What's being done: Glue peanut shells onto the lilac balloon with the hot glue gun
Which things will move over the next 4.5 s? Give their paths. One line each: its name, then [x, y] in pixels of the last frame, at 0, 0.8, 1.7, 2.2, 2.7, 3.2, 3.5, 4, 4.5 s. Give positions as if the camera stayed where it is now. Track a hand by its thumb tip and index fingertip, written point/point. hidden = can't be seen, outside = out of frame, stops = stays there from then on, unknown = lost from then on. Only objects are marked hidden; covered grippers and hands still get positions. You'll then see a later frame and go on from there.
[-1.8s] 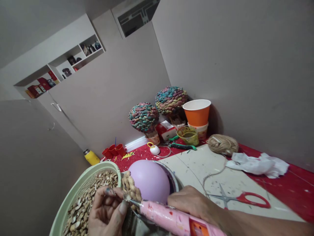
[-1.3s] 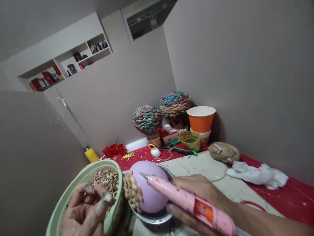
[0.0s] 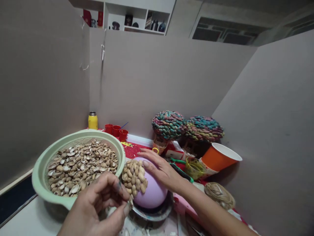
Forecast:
lilac balloon with peanut shells: [146, 184] [152, 182] [155, 183] [151, 178] [150, 180] [147, 180] [144, 181] [147, 181] [154, 186]
left hand: [132, 203]/[126, 197] [142, 184]/[147, 185] [141, 194]/[152, 188] [139, 192]/[148, 177] [140, 190]/[142, 166] [142, 189]/[136, 160] [143, 190]/[137, 161] [141, 194]/[131, 165] outside/[169, 230]
right hand: [143, 162]/[137, 155] [147, 160]/[141, 156] [150, 161]/[143, 156] [150, 169]/[144, 150] [147, 172]/[142, 154] [153, 182]/[142, 180] [152, 181]/[142, 179] [174, 193]/[162, 182] outside

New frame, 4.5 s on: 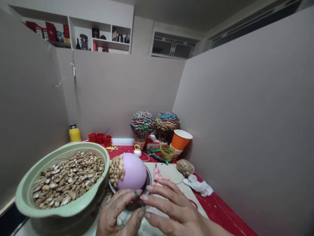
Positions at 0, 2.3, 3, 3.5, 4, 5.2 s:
lilac balloon with peanut shells: [129, 172] [136, 171] [138, 172] [139, 172] [139, 173] [139, 168]
right hand: outside/[148, 218] [123, 159]/[119, 155] [126, 159]/[123, 157] [127, 160]/[124, 157] [127, 160]/[124, 156] [131, 151]/[128, 150]

